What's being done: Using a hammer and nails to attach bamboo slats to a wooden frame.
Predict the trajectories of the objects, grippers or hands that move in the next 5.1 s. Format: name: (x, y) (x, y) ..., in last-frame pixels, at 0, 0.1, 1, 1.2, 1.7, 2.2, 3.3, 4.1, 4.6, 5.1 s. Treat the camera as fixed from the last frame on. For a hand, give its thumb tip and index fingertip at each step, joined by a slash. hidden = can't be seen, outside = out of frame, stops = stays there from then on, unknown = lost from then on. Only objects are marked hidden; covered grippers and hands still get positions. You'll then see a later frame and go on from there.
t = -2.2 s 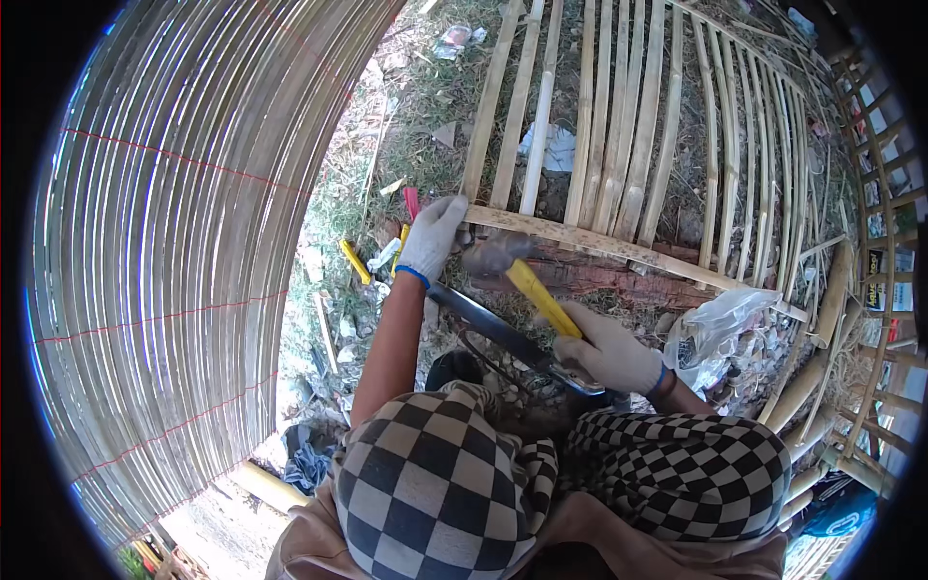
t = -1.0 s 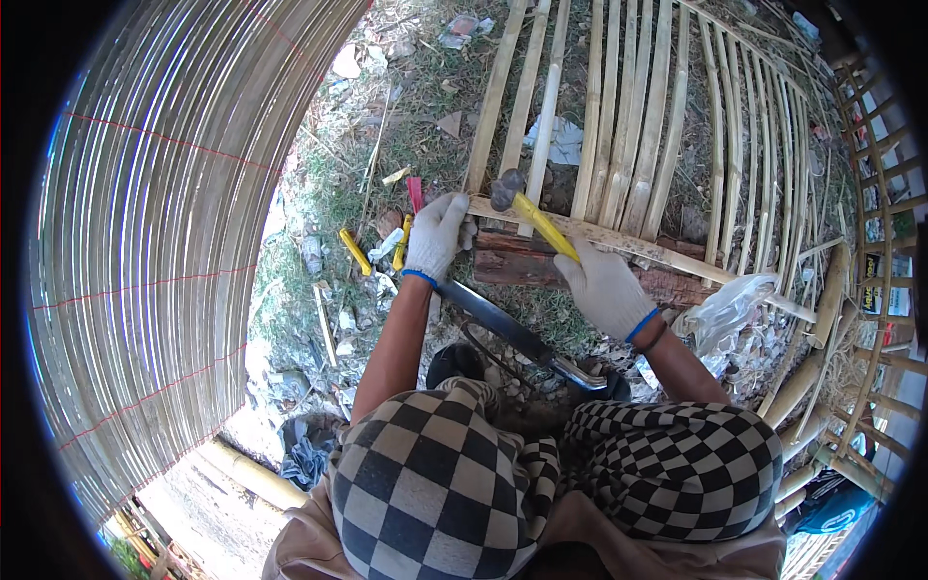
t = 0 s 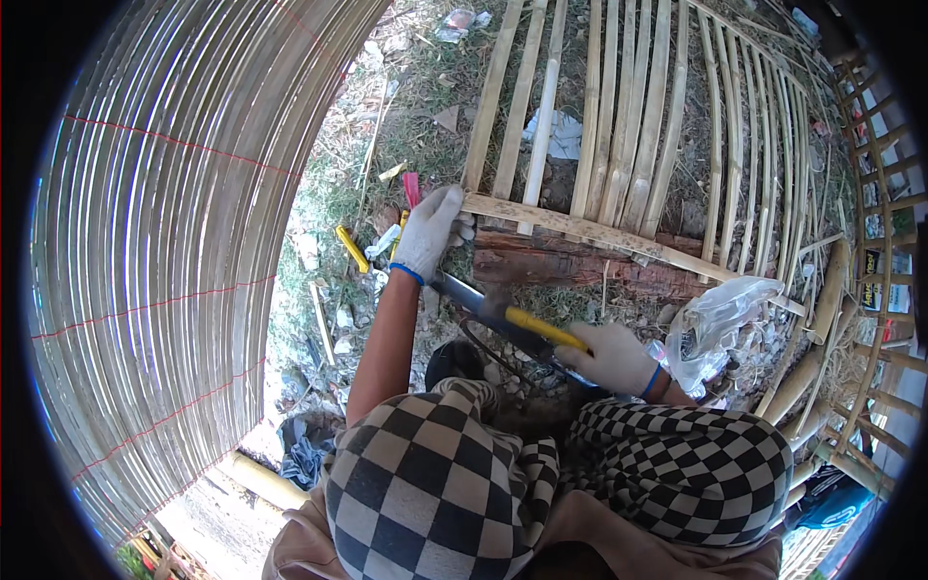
yellow-handled hammer: (534, 325) (522, 355) (550, 361) stops
machete with dark blade: (508, 326) (508, 326) (488, 301) (526, 282) (510, 272) (517, 271) (485, 272) (576, 296) (585, 292) (599, 293)
left hand: (459, 188)/(467, 196) (454, 193)/(458, 196) (519, 379)/(535, 346) (524, 378)/(538, 359) (594, 345)/(608, 325) (462, 257)/(448, 244) (442, 236)/(446, 223) (484, 272)/(468, 246) (477, 234)/(469, 218) (487, 237)/(476, 216)
right hand: (558, 349)/(574, 342) (548, 371)/(565, 364) (548, 364)/(574, 358) (564, 353)/(586, 345) (543, 358)/(548, 335) (544, 331)/(563, 317) (500, 357)/(504, 325) (602, 366)/(604, 359) (609, 360)/(606, 352) (621, 366)/(624, 360)

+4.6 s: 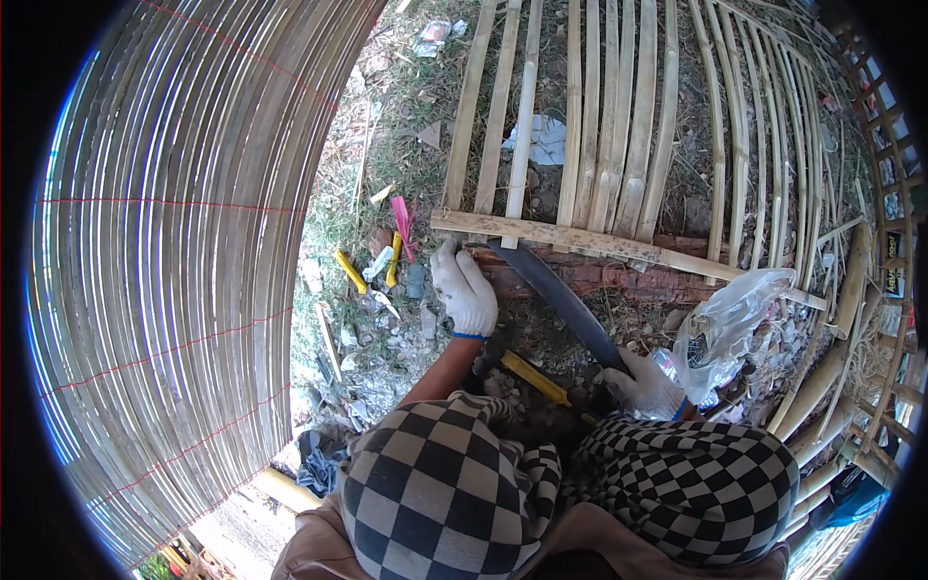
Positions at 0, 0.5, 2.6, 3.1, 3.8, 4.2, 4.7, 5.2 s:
machete with dark blade: (571, 309) (583, 312) (557, 348) (535, 366) (543, 354) stops
bamboo slat panel: (642, 123) (642, 123) (652, 118) (655, 126) (658, 121) (661, 110) (664, 116) (677, 112)
loose bamboo slat: (573, 113) (573, 113) (573, 113) (573, 113) (585, 101) (587, 91) (586, 96) (585, 88)
loose bamboo slat: (592, 113) (592, 113) (592, 113) (592, 113) (606, 104) (608, 94) stops
loose bamboo slat: (609, 113) (609, 113) (609, 113) (609, 113) (624, 106) (628, 97) stops
loose bamboo slat: (624, 113) (624, 113) (624, 113) (624, 113) (640, 109) (642, 100) stops
left hand: (462, 254)/(454, 237) (473, 256)/(461, 235) (455, 217)/(469, 224) (446, 208)/(464, 213) (430, 185)/(461, 180) (426, 167)/(445, 166) (441, 180)/(463, 181) (464, 170)/(468, 180)
right hand: (605, 375)/(604, 365) (615, 381)/(621, 373) (591, 426)/(595, 393) (586, 403)/(587, 376) (633, 246)/(686, 218) (652, 174)/(680, 170) (662, 173)/(650, 168) (645, 172)/(650, 177)

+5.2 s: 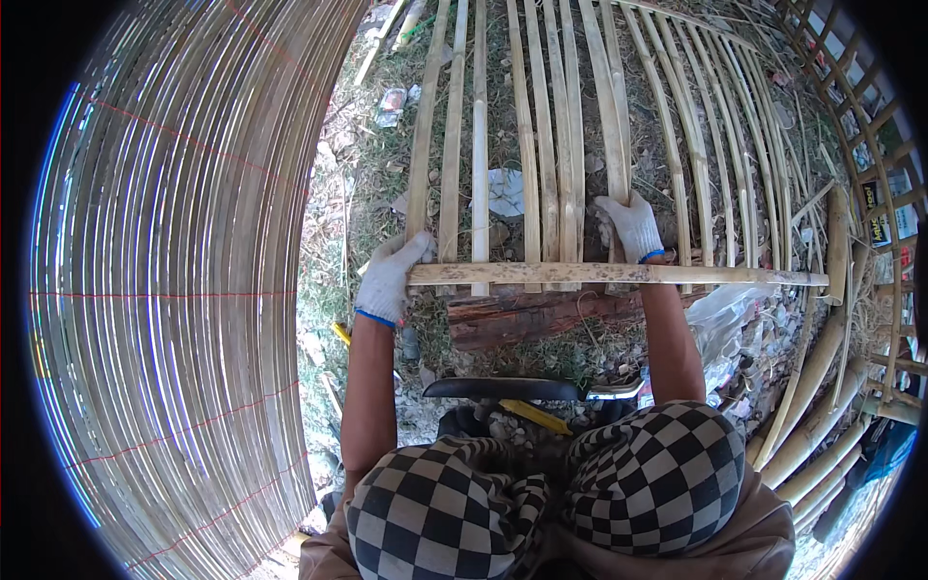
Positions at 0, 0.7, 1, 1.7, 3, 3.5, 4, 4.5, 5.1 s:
bamboo slat panel: (613, 133) (572, 137) (556, 138) (528, 161) (489, 165) stops
loose bamboo slat: (525, 128) (477, 139) (462, 141) (448, 168) (404, 187) stops
loose bamboo slat: (545, 128) (498, 139) (483, 140) (468, 165) (424, 182) stops
loose bamboo slat: (564, 128) (520, 138) (505, 140) (491, 160) (491, 148) (495, 154) (507, 159) (516, 159) (479, 168)
loose bamboo slat: (577, 128) (534, 138) (517, 140) (497, 161) (492, 148) (491, 156) (501, 162) (506, 162) (489, 166)
left hand: (422, 230)/(429, 238) (377, 268)/(388, 280) (361, 271)/(375, 281) (366, 269)/(377, 281) (431, 344)/(429, 332) (491, 317)/(444, 296) (481, 315)/(448, 300) (476, 312)/(448, 300) (473, 312)/(445, 298)
right hand: (596, 196)/(602, 200) (564, 207)/(573, 207) (552, 200)/(561, 202) (544, 238)/(586, 196) (494, 250)/(522, 217) (501, 250)/(515, 232) (518, 248)/(539, 232) (529, 243)/(560, 220) (513, 236)/(528, 201)

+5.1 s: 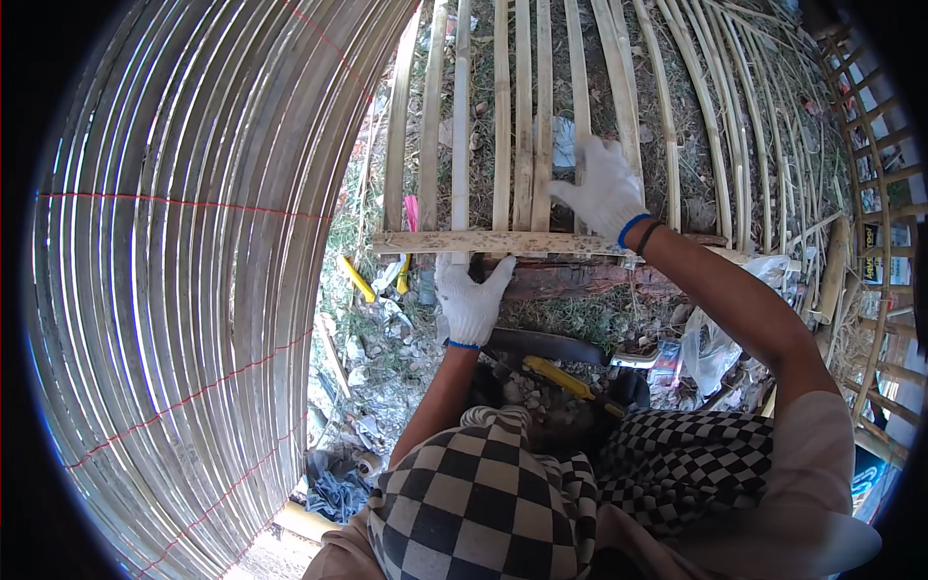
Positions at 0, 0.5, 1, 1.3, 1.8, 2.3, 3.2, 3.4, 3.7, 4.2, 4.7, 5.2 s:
loose bamboo slat: (503, 113) (503, 113) (503, 113) (503, 113) (503, 113) (503, 113) (492, 107) (494, 103) (491, 96) stops
left hand: (509, 259)/(478, 241) (501, 277)/(487, 266) (442, 237)/(456, 242) (452, 236)/(462, 234) (453, 238)/(464, 239) (431, 231)/(460, 229) (444, 232)/(452, 226) (451, 233)/(457, 227) (450, 233)/(453, 224) (465, 246)/(459, 232) (456, 249)/(454, 242) (456, 242)/(459, 236)
right hand: (561, 188)/(581, 156) (537, 203)/(537, 165) (521, 189)/(553, 152) (521, 197)/(521, 192) (535, 200)/(544, 187) (523, 211)/(494, 196) (502, 214)/(482, 203) (505, 221)/(495, 196) (503, 241)/(500, 204) stops

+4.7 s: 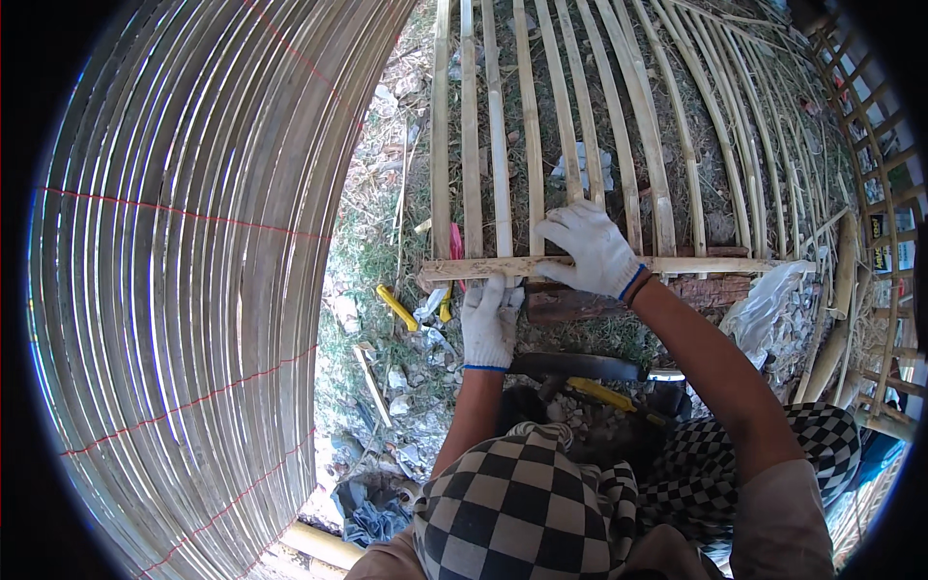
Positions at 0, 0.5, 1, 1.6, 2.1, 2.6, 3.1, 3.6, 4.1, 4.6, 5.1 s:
loose bamboo slat: (531, 125) (529, 123) (529, 123) (540, 122) (546, 136) stops
left hand: (496, 275)/(494, 269) (496, 268)/(499, 262) (493, 268)/(482, 251) (487, 269)/(483, 260) (494, 306)/(460, 298) (525, 285)/(520, 251) (537, 289)/(524, 255) stops
right hand: (541, 266)/(544, 228) (539, 267)/(541, 227) (529, 258)/(530, 219) (538, 239)/(541, 232) (544, 237)/(539, 218) (541, 238)/(539, 219) (543, 237)/(537, 221) (541, 238)/(537, 224) stops

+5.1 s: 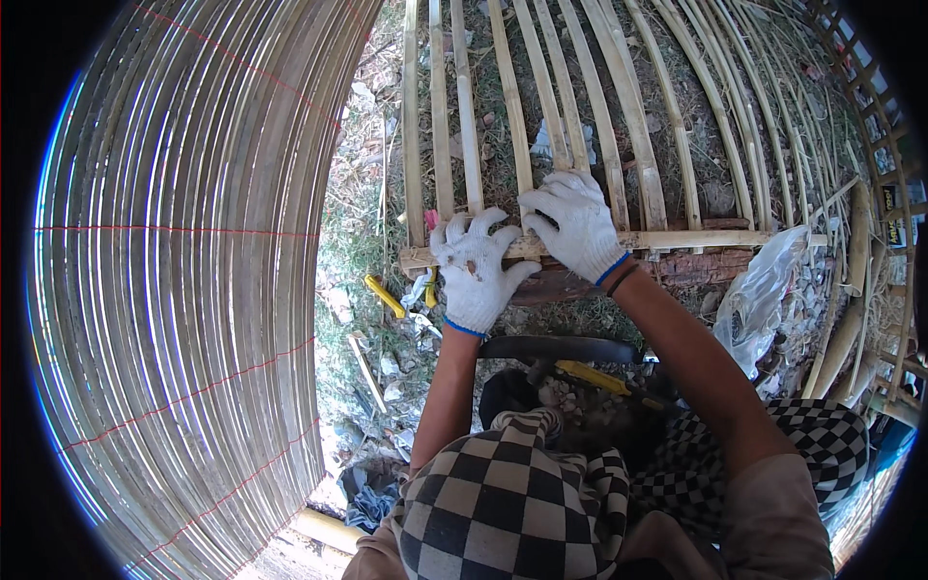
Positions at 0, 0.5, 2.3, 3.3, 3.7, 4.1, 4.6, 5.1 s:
left hand: (531, 267)/(515, 236) (530, 271)/(514, 234) (475, 343)/(468, 335) (525, 277)/(521, 261) (533, 260)/(529, 248) (538, 264)/(535, 251) (533, 260)/(521, 243) (528, 272)/(516, 238)
right hand: (531, 216)/(528, 202) (531, 216)/(528, 201) (768, 285)/(771, 287) (749, 320)/(751, 315) (764, 309)/(768, 309) (770, 298)/(769, 293) (649, 281)/(634, 270) (570, 241)/(563, 235)

